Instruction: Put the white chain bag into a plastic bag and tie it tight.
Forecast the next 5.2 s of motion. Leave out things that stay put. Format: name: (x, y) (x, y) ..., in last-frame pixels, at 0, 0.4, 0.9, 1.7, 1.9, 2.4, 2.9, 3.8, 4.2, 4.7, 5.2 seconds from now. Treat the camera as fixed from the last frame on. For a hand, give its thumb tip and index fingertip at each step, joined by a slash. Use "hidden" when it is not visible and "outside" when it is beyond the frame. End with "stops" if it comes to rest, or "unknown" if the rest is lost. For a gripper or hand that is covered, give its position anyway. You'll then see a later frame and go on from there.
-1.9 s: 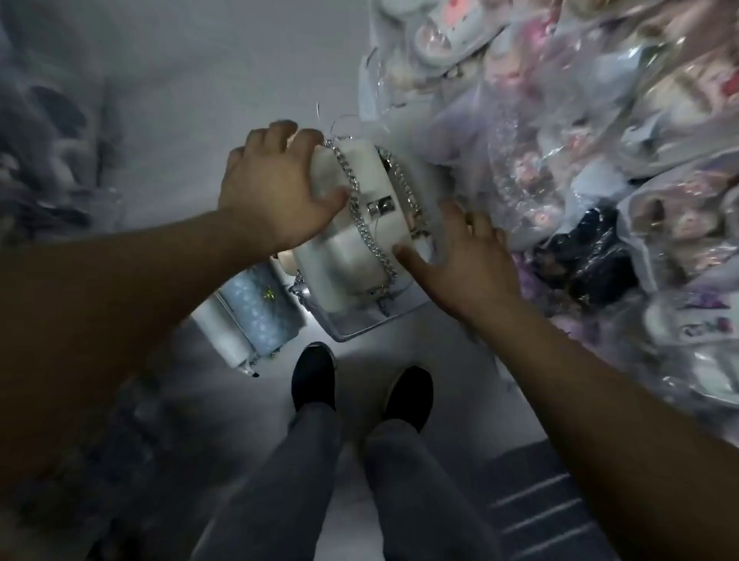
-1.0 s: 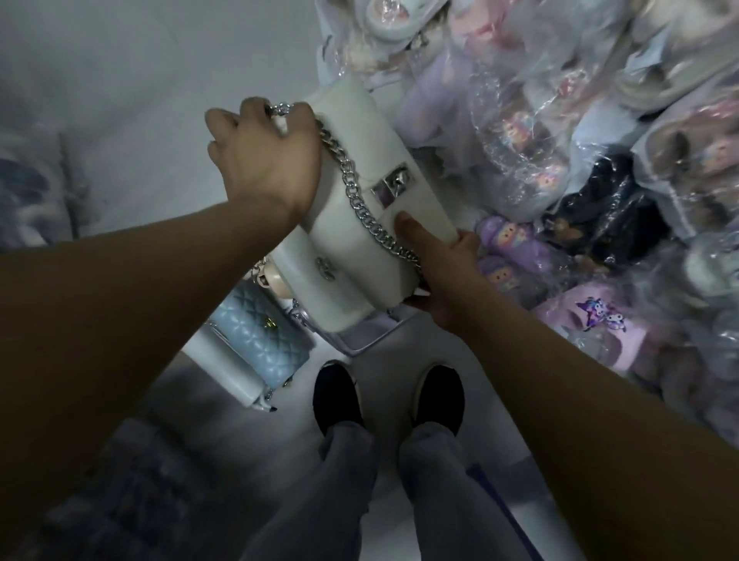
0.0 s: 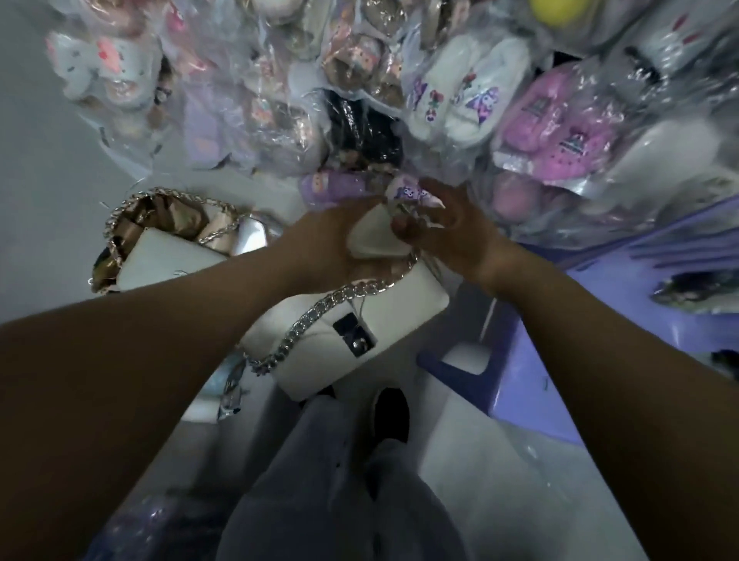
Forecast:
white bag with silver chain: (344, 318) (471, 349) (563, 368) (571, 365) (562, 359) stops
clear plastic bag: hidden hidden (669, 420) (669, 420) (669, 420) (669, 420) (669, 420) (677, 457) outside outside outside
left hand: (403, 267)/(390, 200) (553, 291)/(496, 295) (603, 341)/(577, 354) (668, 354)/(644, 326) outside (684, 489)/(672, 472) (590, 456)/(580, 441) (596, 451)/(588, 436) (692, 469)/(616, 438) outside (694, 374)/(673, 373)
right hand: (389, 218)/(405, 178) (594, 289)/(560, 302) (718, 361)/(666, 361) (724, 400)/(712, 395) outside (703, 515)/(696, 511) (591, 461)/(587, 461) (615, 479)/(604, 472) (667, 504)/(667, 495) outside (697, 356)/(703, 354)

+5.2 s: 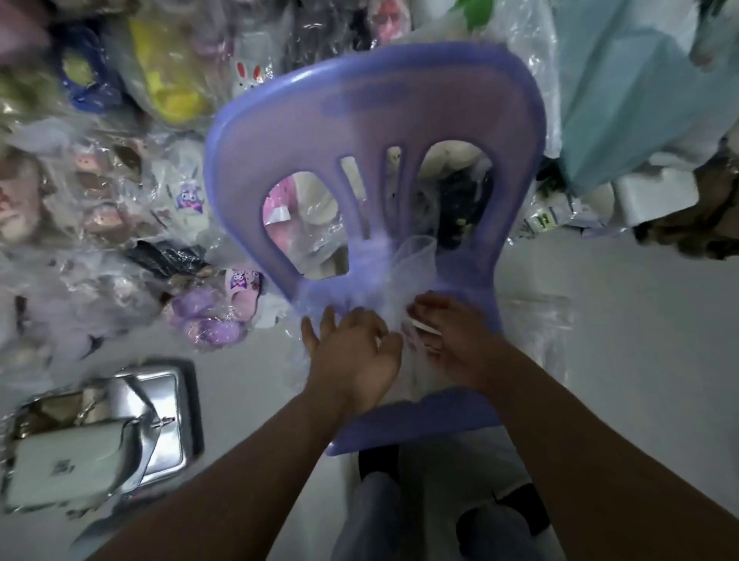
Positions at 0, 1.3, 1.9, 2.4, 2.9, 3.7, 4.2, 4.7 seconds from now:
white bag with silver chain: (404, 368) (414, 357) (389, 343) (391, 346) (406, 302) (414, 309) (410, 306) (393, 289)
clear plastic bag: (398, 312) (246, 349) (248, 372) (251, 320) (305, 283) (324, 263) (322, 279) (312, 272)
left hand: (388, 332)/(388, 337) (277, 375)/(273, 334) (273, 412)/(271, 384) (302, 326)/(313, 287) (363, 352)/(392, 314) (353, 287)/(363, 281) (349, 324)/(343, 319) (323, 308)/(344, 297)
right hand: (414, 304)/(410, 302) (350, 392)/(354, 317) (350, 332)/(353, 298) (334, 335)/(366, 279) (392, 291)/(423, 266) (408, 292)/(442, 268) (424, 306)/(434, 276) (437, 260)/(420, 279)

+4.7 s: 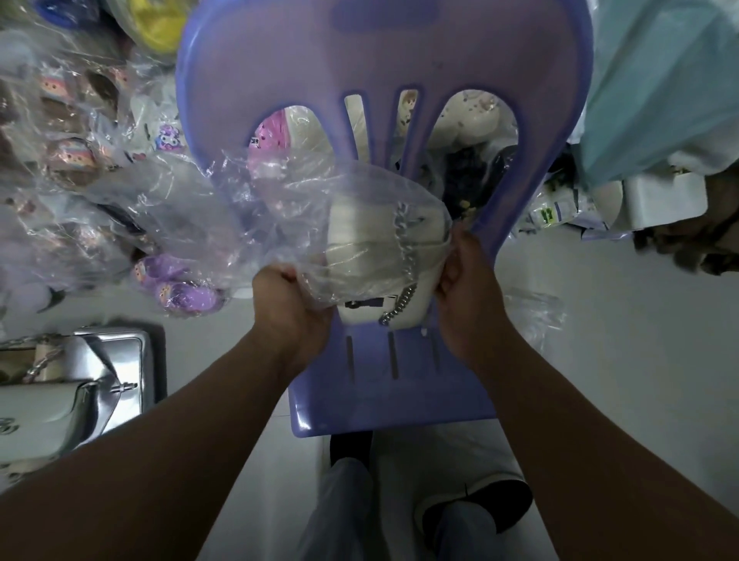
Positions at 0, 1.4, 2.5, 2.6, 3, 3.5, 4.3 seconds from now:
white bag with silver chain: (387, 264) (371, 277) (393, 254) (392, 255) (394, 248) (369, 265) (388, 274)
clear plastic bag: (300, 231) (304, 218) (377, 243) (374, 247) (381, 242) (364, 270) (388, 300)
left hand: (308, 273)/(333, 261) (328, 310)/(317, 290) (349, 284)/(359, 277) (338, 291)/(349, 284) (337, 271)/(358, 279) (304, 267)/(353, 272) (338, 243)/(361, 267)
right hand: (442, 233)/(421, 252) (445, 227)/(423, 253) (442, 282)/(430, 263) (434, 286)/(417, 265) (403, 303)/(410, 267) (384, 273)/(391, 260) (439, 226)/(411, 252)

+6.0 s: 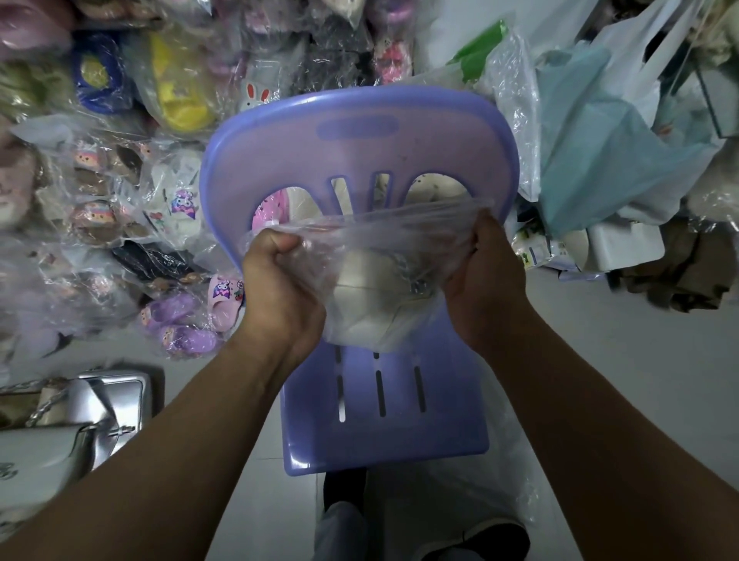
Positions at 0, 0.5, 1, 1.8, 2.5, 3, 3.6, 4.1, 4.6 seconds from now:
white bag with silver chain: (379, 295) (367, 308) (371, 319) (382, 335) (362, 322) (371, 328) (370, 323) (376, 309) (421, 350)
clear plastic bag: (379, 266) (366, 292) (371, 306) (374, 314) (362, 309) (369, 317) (372, 312) (376, 303) (421, 344)
left hand: (301, 236)/(329, 224) (331, 271)/(350, 255) (351, 247)/(340, 239) (373, 292)/(351, 261) (366, 270)/(354, 265) (372, 277)/(367, 262) (376, 257)/(379, 277) (323, 257)/(329, 270) (397, 282)/(394, 309)
right hand: (473, 208)/(443, 204) (399, 237)/(429, 223) (408, 225)/(406, 240) (384, 225)/(356, 261) (367, 273)/(369, 234) (371, 264)/(390, 268) (383, 273)/(400, 278) (413, 299)/(428, 310) (426, 244)/(451, 284)

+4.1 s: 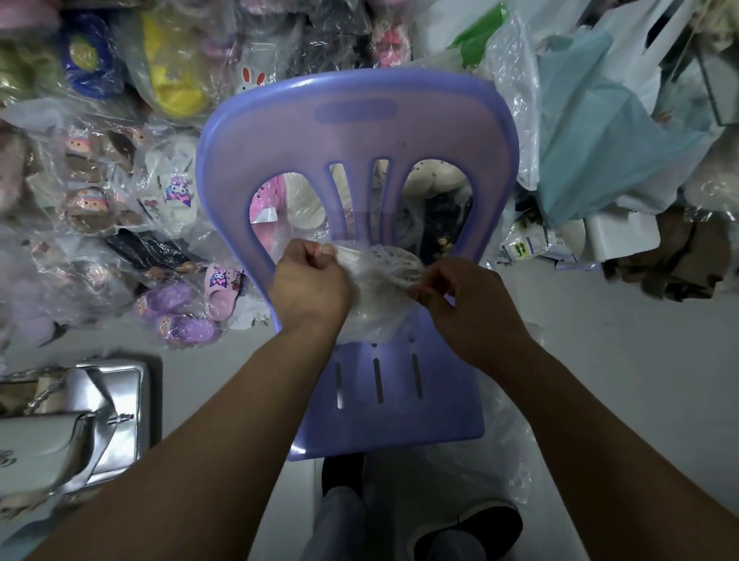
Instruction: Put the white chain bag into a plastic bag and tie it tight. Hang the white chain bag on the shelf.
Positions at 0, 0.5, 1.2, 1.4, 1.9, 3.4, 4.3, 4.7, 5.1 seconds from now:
white bag with silver chain: (375, 295) (420, 335) (624, 292) hidden hidden hidden hidden hidden hidden
clear plastic bag: (375, 289) (420, 330) (638, 283) hidden hidden hidden hidden hidden hidden
left hand: (322, 244)/(328, 257) (396, 268)/(393, 295) (451, 235)/(392, 271) outside/(664, 102) unknown
right hand: (412, 286)/(427, 297) (426, 230)/(450, 271) (681, 301)/(732, 224) unknown

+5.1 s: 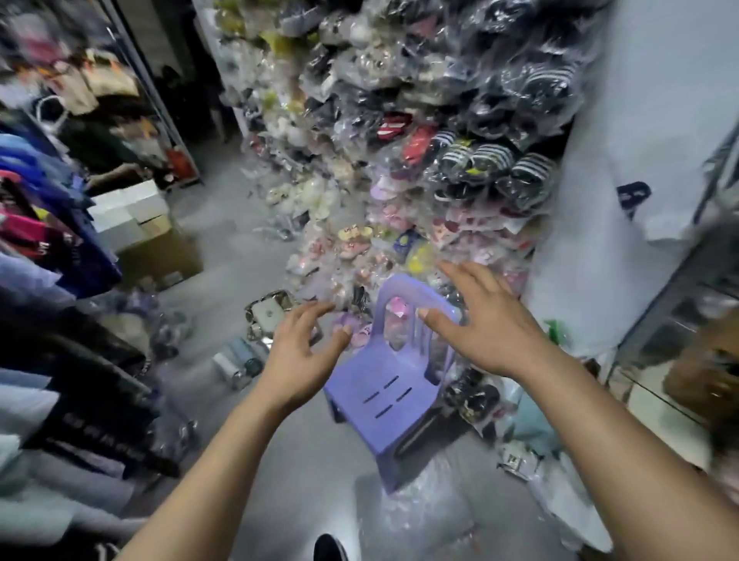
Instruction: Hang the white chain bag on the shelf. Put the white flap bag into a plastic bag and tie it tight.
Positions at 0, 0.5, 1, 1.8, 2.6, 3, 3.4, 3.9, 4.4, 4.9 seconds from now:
white flap bag with silver logo: (269, 313) (269, 313) (269, 313) (269, 313) (271, 313) (270, 309) (282, 285) (297, 288) (338, 328) (369, 383)
left hand: (349, 327)/(338, 308) (244, 277)/(240, 271) (211, 238)/(208, 236) (215, 218)/(215, 222) (266, 303)/(263, 300) (266, 292)/(260, 296) (274, 267)/(268, 271) (292, 263)/(291, 273) (337, 298)/(332, 310) (365, 352)/(357, 360)
right hand: (424, 307)/(440, 258) (277, 263)/(288, 239) (224, 231)/(233, 215) (243, 226)/(254, 213) (271, 313)/(286, 328) (279, 300)/(291, 318) (297, 279)/(310, 288) (317, 284)/(325, 295) (360, 328)/(363, 340) (390, 387)/(394, 397)

